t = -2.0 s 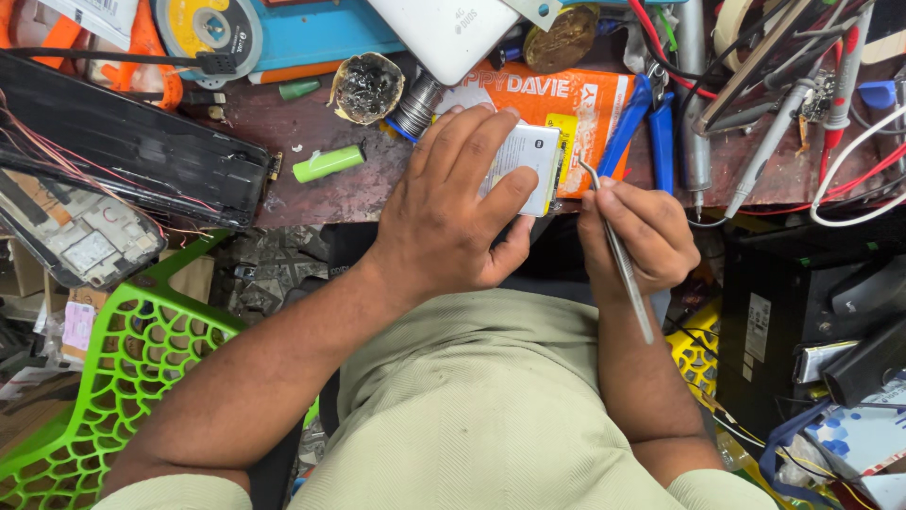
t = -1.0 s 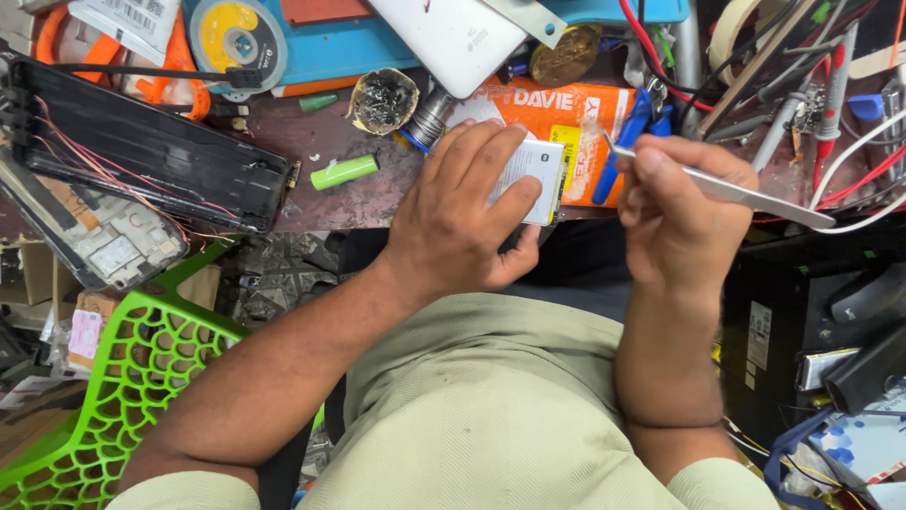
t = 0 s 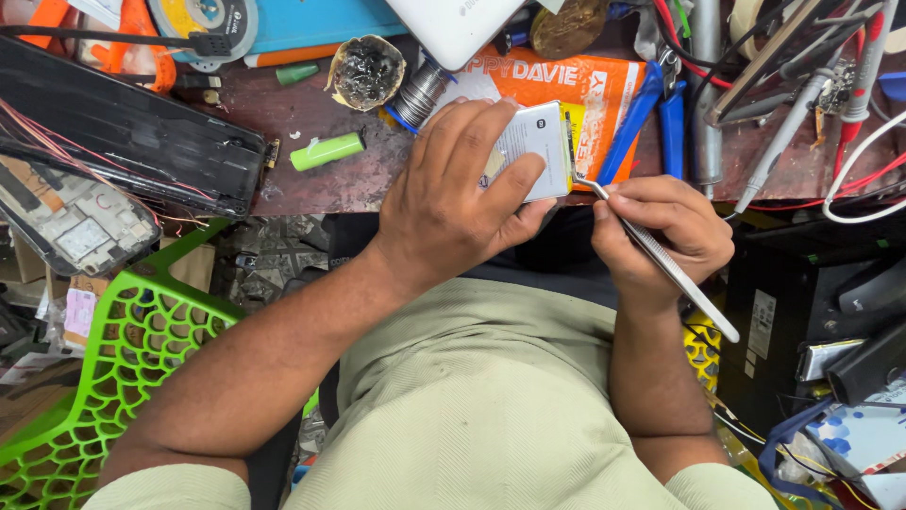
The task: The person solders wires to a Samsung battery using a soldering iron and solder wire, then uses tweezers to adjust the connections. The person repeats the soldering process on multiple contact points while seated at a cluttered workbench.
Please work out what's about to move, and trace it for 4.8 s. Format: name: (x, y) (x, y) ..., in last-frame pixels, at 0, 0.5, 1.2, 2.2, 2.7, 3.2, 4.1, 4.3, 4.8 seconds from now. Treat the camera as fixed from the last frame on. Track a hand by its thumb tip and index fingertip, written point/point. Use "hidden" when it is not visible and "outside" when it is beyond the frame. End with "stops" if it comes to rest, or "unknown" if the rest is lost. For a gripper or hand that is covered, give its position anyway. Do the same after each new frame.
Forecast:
white phone battery: (527, 150) (532, 148) (530, 151) (492, 167) (520, 192) (505, 188) (510, 152) stops
curved metal tweezers: (661, 256) (659, 256) (699, 253) (639, 130) stops
black-handled soldering iron: hidden hidden hidden hidden hidden outside (702, 232) (694, 224) (677, 269)
left hand: (548, 201)/(530, 153) (542, 203)/(530, 157) (540, 209)/(525, 162) (512, 221)/(498, 179) (510, 247)/(497, 202) (510, 251)/(497, 204) (506, 250)/(542, 226) (487, 244)/(506, 224) (462, 145)/(420, 115)
right hand: (600, 200)/(618, 199) (605, 200)/(622, 201) (649, 224)/(658, 201) outside unknown

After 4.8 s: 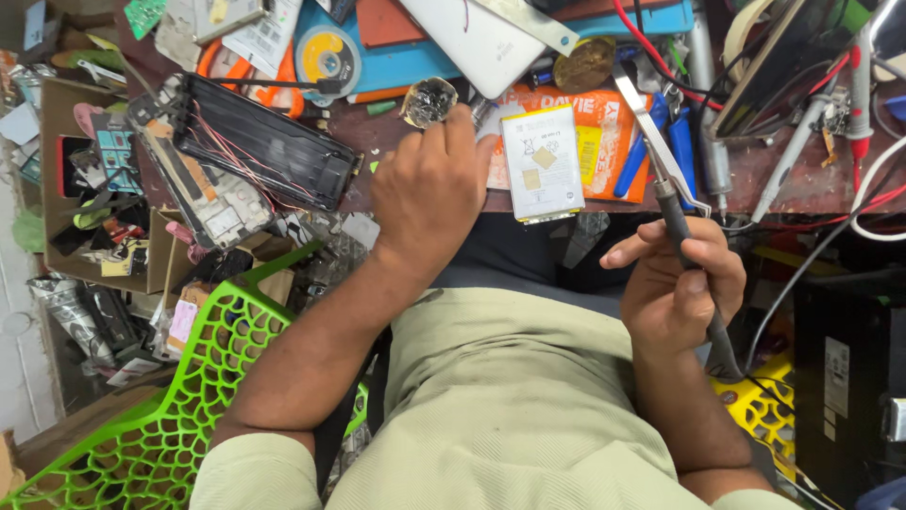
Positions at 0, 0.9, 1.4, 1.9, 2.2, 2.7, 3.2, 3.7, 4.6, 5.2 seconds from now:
black-handled soldering iron: (682, 244) (728, 236) (749, 250) (704, 272) (655, 281) (652, 274) (640, 276) stops
blue solder wire spool: (478, 113) (573, 287) (490, 283) (494, 249) (503, 255) (522, 261) (528, 254) (529, 255) (534, 252) (496, 229)
left hand: (495, 145)/(462, 117) (582, 306)/(589, 271) (558, 279)/(541, 260) (535, 233)/(526, 220) (534, 219)/(539, 193) (544, 220)/(542, 180) (546, 214)/(547, 173) (545, 214)/(549, 171) (546, 212)/(549, 171) (516, 200)/(518, 158)
right hand: (700, 279)/(693, 237) (650, 290)/(697, 276) (695, 249)/(736, 235) (670, 254)/(707, 243) (623, 265)/(644, 254) (614, 254)/(635, 241) (603, 256)/(621, 242) stops

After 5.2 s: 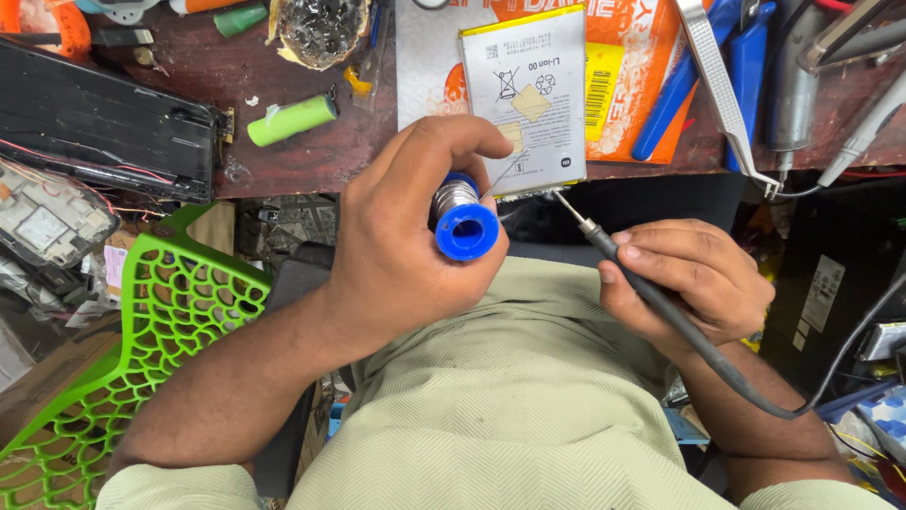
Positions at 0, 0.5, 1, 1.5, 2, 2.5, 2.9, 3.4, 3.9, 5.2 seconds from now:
white phone battery: (525, 101) (525, 101) (534, 102) (537, 100) (536, 102) (533, 102) (531, 101) (532, 106) (529, 125) (529, 125)
black-handled soldering iron: (651, 293) (654, 290) (646, 292) (649, 288) (646, 291) (645, 293) (644, 293) (652, 299) (616, 312) (613, 286)
blue solder wire spool: (462, 220) (483, 225) (490, 218) (483, 212) (512, 202) (513, 238) (515, 242) (499, 243) (444, 228) (446, 245)
left hand: (487, 209)/(488, 159) (487, 210)/(513, 152) (490, 210)/(512, 139) (490, 202)/(511, 125) (486, 196)/(516, 152) (531, 203)/(506, 193) (531, 203)/(509, 197) (519, 223)/(501, 194) (456, 239)/(453, 203) (486, 235)/(466, 211)
right hand: (602, 254)/(631, 248) (609, 252)/(633, 245) (600, 257)/(624, 249) (603, 253)/(627, 245) (599, 256)/(625, 249) (599, 258)/(623, 251) (596, 258)/(624, 250) (609, 265)/(638, 261) (571, 277)/(594, 271) (565, 258)/(585, 250)

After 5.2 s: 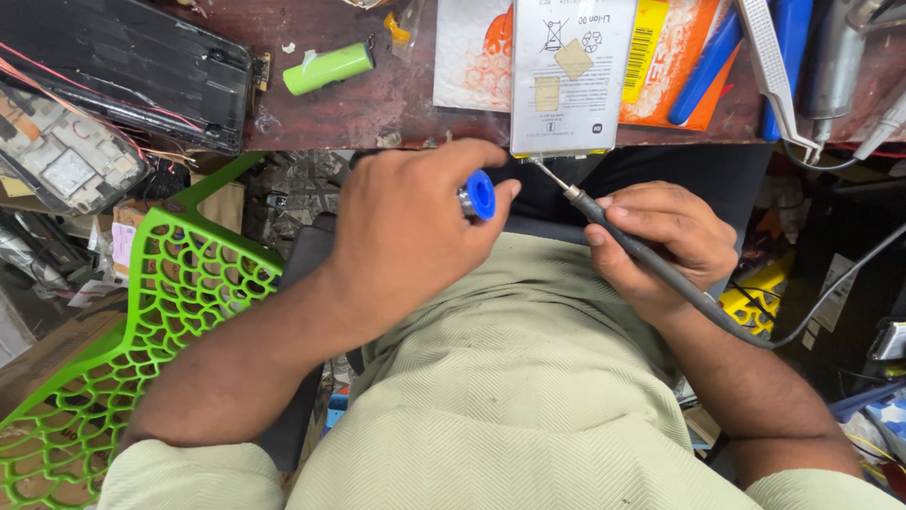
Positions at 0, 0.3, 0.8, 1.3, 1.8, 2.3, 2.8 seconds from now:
black-handled soldering iron: (640, 251) (640, 247) (645, 247) (650, 231) (649, 228) (655, 240) (616, 281)
blue solder wire spool: (476, 197) (491, 204) (492, 190) (493, 188) (497, 187) (492, 185) (491, 182)
left hand: (517, 187)/(498, 163) (528, 180)/(504, 167) (522, 171)/(501, 169) stops
right hand: (590, 223)/(612, 213) (589, 219)/(613, 211) (592, 220)/(614, 209) (596, 206)/(610, 188) (594, 201)/(608, 185) (609, 218)/(624, 205) (553, 261)/(569, 249)

